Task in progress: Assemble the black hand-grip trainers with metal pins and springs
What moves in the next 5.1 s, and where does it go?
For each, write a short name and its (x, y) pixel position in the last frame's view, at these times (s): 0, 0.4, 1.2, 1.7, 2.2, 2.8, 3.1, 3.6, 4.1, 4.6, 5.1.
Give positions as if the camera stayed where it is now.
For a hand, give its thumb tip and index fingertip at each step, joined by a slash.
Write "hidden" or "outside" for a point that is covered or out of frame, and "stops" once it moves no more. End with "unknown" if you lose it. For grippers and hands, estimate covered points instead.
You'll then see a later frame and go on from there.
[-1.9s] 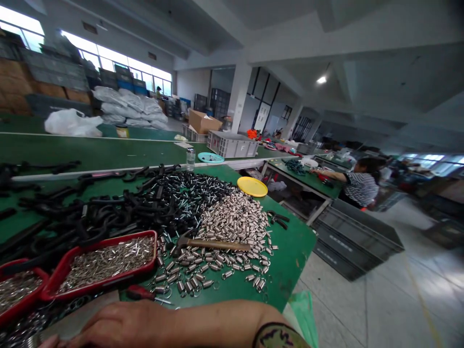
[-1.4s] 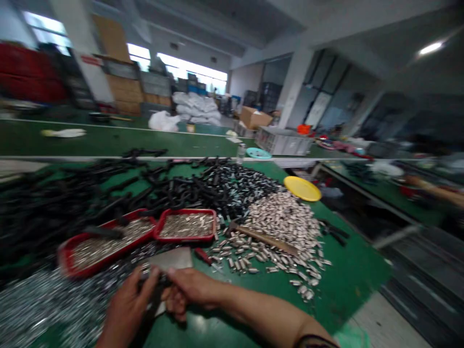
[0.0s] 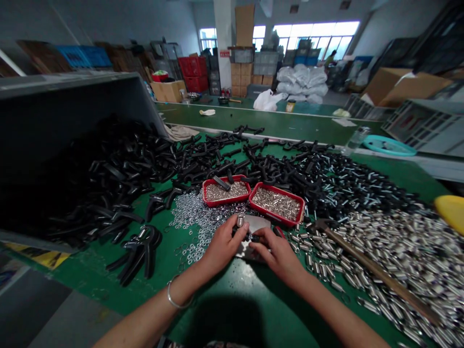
black grip handle with spring: (246, 237) (244, 237) (244, 241) (253, 227) (248, 230) (250, 228) (249, 229) (250, 232) (250, 228) (250, 229) (246, 229)
left hand: (247, 225)/(240, 232) (244, 224)/(240, 230) (243, 229)/(239, 234) (251, 209)/(252, 214) (251, 213)/(249, 219) (254, 216)/(252, 220) (250, 217)/(248, 221) (251, 219)/(250, 222) (252, 217)/(255, 215) (251, 217)/(253, 215) (249, 217)/(250, 217)
right hand: (253, 244)/(253, 240) (250, 243)/(252, 241) (245, 247)/(248, 250) (257, 224)/(261, 223) (258, 229)/(259, 229) (260, 227)/(261, 233) (259, 233)/(263, 225) (262, 227)/(258, 238) (261, 230)/(264, 227) stops

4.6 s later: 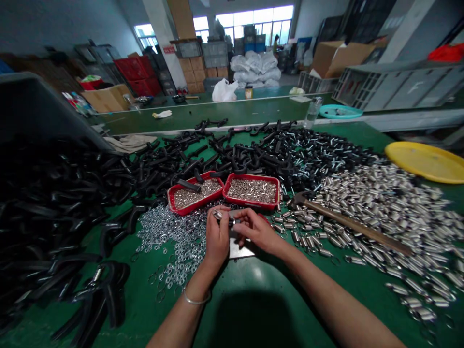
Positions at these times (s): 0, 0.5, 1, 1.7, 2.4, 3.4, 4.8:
wooden-handled claw hammer: (344, 220) (344, 220) (344, 220) (344, 220) (348, 225) (353, 219) (274, 234)
left hand: (224, 213)/(227, 211) (222, 213)/(224, 213) (220, 212)/(223, 212) (237, 215)/(238, 212) (247, 193)/(247, 194) (233, 203)/(235, 206) (242, 243)/(231, 214)
right hand: (234, 225)/(238, 222) (236, 224)/(240, 222) (231, 226)/(236, 223) (243, 233)/(247, 230) (324, 217)/(318, 218) (333, 211)/(337, 210) (271, 235)/(264, 223)

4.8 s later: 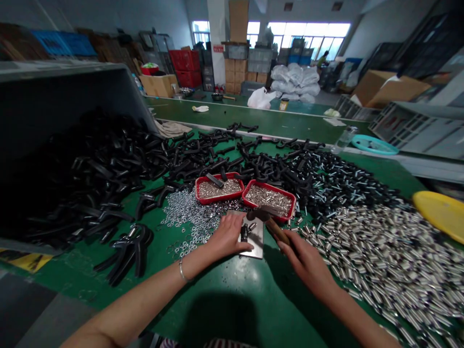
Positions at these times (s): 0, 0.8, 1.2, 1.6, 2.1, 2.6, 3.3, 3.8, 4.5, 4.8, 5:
black grip handle with spring: (244, 233) (255, 239) (266, 240) (277, 250) (271, 253) (263, 253) (255, 252) (246, 257) (240, 243) stops
black curved grip handle: hidden hidden hidden (215, 167) (212, 217) (235, 251) (238, 245) (229, 253) (228, 235) stops
left hand: (250, 244)/(246, 216) (263, 256)/(253, 227) (246, 225)/(247, 207) (210, 171)/(215, 165) (206, 221)/(209, 207) (242, 223)/(247, 227) (248, 223)/(252, 226) (252, 256)/(244, 234) (258, 194)/(258, 195) (259, 193)/(259, 194) (249, 196)/(251, 196)
right hand: (281, 244)/(276, 232) (262, 233)/(259, 229) (277, 240)/(277, 233) (296, 231)/(287, 232) (280, 227)/(271, 231) (263, 224)/(265, 231) (257, 225)/(258, 230) (242, 235)/(242, 240) (267, 197)/(269, 199) stops

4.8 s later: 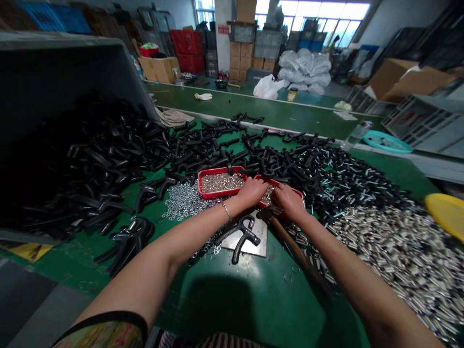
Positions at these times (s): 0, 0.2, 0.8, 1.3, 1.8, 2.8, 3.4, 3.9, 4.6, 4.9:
wooden-handled claw hammer: (291, 246) (291, 246) (291, 246) (291, 246) (291, 246) (274, 242) (281, 241) (327, 263) (335, 258) (335, 258)
red-handled screwdriver: hidden hidden hidden hidden hidden hidden hidden (274, 236) (286, 221) (271, 211)
black grip handle with spring: (243, 241) (243, 241) (243, 241) (244, 241) (245, 236) (246, 235) (246, 234) (243, 241) (251, 236) (251, 237)
left hand: (265, 190)/(264, 191) (254, 193)/(256, 193) (243, 223)/(240, 226) (250, 236)/(246, 231) (241, 241)/(248, 225) (240, 237)/(237, 206) (241, 236)/(237, 206) (242, 224)/(240, 208) (241, 233)/(241, 219) (241, 235)/(241, 218)
right hand: (274, 195)/(274, 197) (274, 196)/(274, 197) (272, 224)/(273, 226) (257, 216)/(255, 221) (255, 221)/(254, 224) (264, 240)/(269, 244) (266, 233)/(270, 240) (307, 240)/(308, 243) (279, 224)/(286, 222) (262, 209)/(264, 211)

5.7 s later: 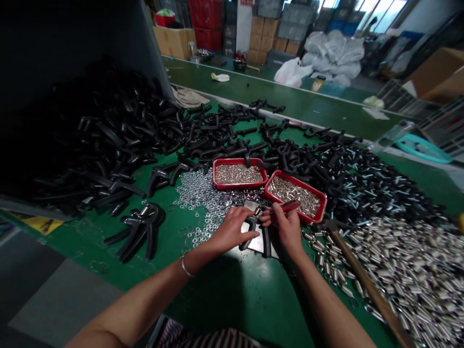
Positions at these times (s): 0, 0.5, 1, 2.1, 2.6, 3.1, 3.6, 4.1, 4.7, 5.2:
wooden-handled claw hammer: (359, 271) (359, 271) (359, 271) (359, 271) (359, 271) (359, 271) (359, 271) (359, 271) (362, 282) (364, 286)
red-handled screwdriver: (284, 208) (265, 206) (289, 214) (303, 232) (293, 246) stops
black grip handle with spring: (265, 237) (265, 239) (264, 236) (269, 242) (270, 248) stops
black curved grip handle: (250, 232) (250, 234) (249, 233) (254, 239) (254, 242) stops
left hand: (257, 234)/(256, 216) (256, 234)/(257, 217) (256, 233)/(256, 216) (260, 242)/(262, 222) (227, 172)/(228, 174) (253, 203)/(250, 203) (268, 233)/(265, 231) (259, 236)/(266, 230) (231, 174)/(230, 176) (232, 171)/(233, 172)
right hand: (276, 204)/(275, 207) (254, 210)/(260, 209) (281, 211)/(280, 213) (296, 238)/(305, 242) (253, 179)/(254, 182) (247, 174)/(247, 175) (263, 181)/(261, 182) (270, 233)/(267, 234) (336, 249)/(335, 243) (349, 263)/(347, 259)

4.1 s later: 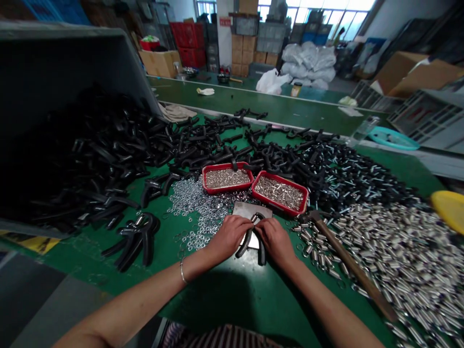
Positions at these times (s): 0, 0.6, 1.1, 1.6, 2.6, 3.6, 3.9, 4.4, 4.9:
wooden-handled claw hammer: (347, 258) (343, 262) (344, 265) (296, 258) (306, 258) (293, 232) (295, 245) (327, 254) (338, 260)
black grip handle with spring: (260, 243) (261, 241) (261, 241) (261, 241) (261, 243) (262, 241) (263, 242) (218, 238) (192, 240)
black curved grip handle: (246, 241) (246, 239) (246, 239) (246, 239) (246, 238) (247, 241) (248, 236) (205, 228) (179, 235)
left hand: (247, 231)/(254, 225) (219, 178)/(218, 180) (220, 175)/(221, 176) (230, 193)/(233, 193) (259, 210)/(258, 214) (253, 232)/(255, 229) (249, 236)/(241, 234) (208, 233)/(206, 230) (151, 225)/(156, 212)
right hand: (257, 227)/(255, 229) (318, 235)/(317, 230) (328, 245)/(328, 242) (284, 251)/(279, 242) (294, 248)/(290, 242) (284, 233)/(281, 234) (285, 248)/(277, 236) (317, 250)/(316, 237) (318, 252)/(314, 237)

